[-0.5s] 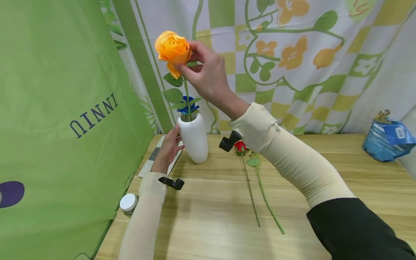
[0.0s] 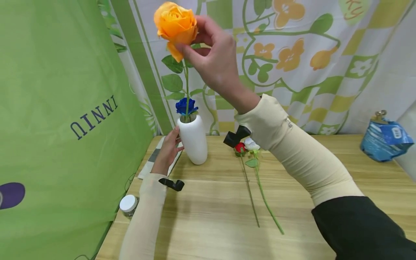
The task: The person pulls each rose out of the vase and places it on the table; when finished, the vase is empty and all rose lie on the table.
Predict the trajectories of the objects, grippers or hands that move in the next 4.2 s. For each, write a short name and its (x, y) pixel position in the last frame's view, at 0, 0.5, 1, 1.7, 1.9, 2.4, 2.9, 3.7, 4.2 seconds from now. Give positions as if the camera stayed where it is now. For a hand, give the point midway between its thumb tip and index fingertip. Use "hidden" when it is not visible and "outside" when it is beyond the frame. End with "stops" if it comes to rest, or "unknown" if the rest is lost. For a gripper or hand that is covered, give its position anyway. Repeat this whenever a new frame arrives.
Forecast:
orange rose: (176, 25) (203, 30) (233, 71) (262, 118) (268, 127) (270, 139) (268, 143) (270, 145) (273, 144)
right hand: (184, 38) (208, 41) (236, 76) (265, 121) (271, 129) (275, 140) (274, 143) (277, 146) (271, 127)

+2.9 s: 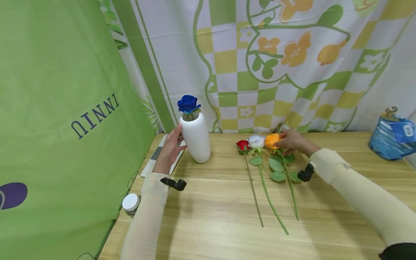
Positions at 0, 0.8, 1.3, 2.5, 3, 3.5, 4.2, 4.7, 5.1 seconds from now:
blue rose: (188, 104) (188, 104) (188, 104) (181, 109) (180, 109) (176, 100) (176, 89) (176, 76) (178, 50)
right hand: (278, 141) (281, 144) (276, 125) (191, 113) (189, 114) (185, 105) (184, 96) (185, 83) (188, 60)

